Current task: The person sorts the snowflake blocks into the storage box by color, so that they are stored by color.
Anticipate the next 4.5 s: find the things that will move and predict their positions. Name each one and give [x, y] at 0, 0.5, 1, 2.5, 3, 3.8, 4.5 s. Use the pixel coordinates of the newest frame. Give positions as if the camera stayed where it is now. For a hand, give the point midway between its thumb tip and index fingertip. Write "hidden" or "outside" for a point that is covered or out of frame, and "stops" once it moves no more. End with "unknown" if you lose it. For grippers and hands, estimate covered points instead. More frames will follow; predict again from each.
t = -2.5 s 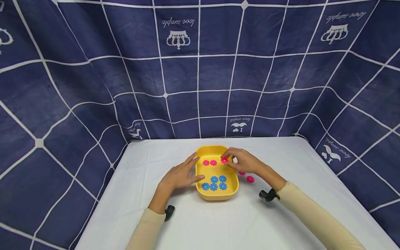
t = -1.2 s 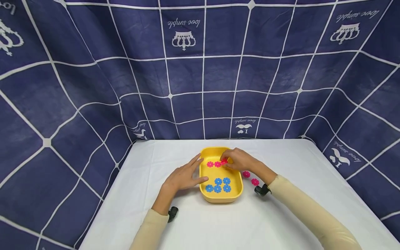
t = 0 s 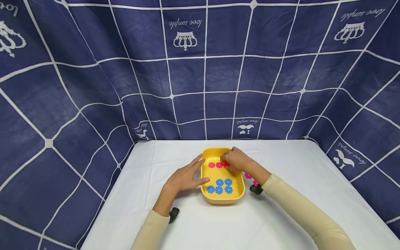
right hand: [222, 168] [221, 168] [220, 165] [242, 158] [254, 157] [247, 173] [246, 178]

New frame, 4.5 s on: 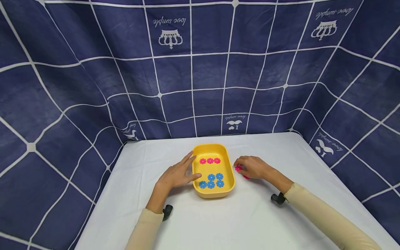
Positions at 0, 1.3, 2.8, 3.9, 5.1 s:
pink snowflake block: [238, 169] [239, 167] [237, 151] [217, 156] [206, 161]
right hand: [236, 172] [235, 171] [235, 154] [214, 161] [203, 165]

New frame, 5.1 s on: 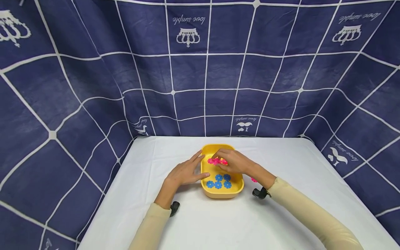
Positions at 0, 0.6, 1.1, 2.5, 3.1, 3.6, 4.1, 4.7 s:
pink snowflake block: [216, 161] [212, 167] stops
right hand: [213, 165] [209, 171] [207, 172] [210, 164] [215, 163] [228, 162] [240, 163] [249, 165]

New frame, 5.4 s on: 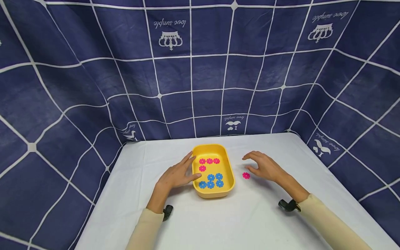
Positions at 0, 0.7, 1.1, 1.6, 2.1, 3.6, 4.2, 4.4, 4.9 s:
pink snowflake block: [246, 176] [246, 175] [246, 175] [246, 175] [246, 175] [250, 162] [242, 163] [239, 162] [230, 162]
right hand: [244, 165] [243, 178] [244, 180] [245, 179] [244, 180] [248, 165] [240, 166] [237, 165] [227, 166]

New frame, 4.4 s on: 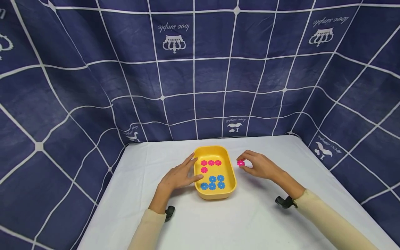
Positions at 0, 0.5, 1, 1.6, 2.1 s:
pink snowflake block: [241, 163] [231, 163] [222, 163] [217, 163] [212, 166]
right hand: [238, 167] [228, 167] [219, 167] [211, 168] [208, 170]

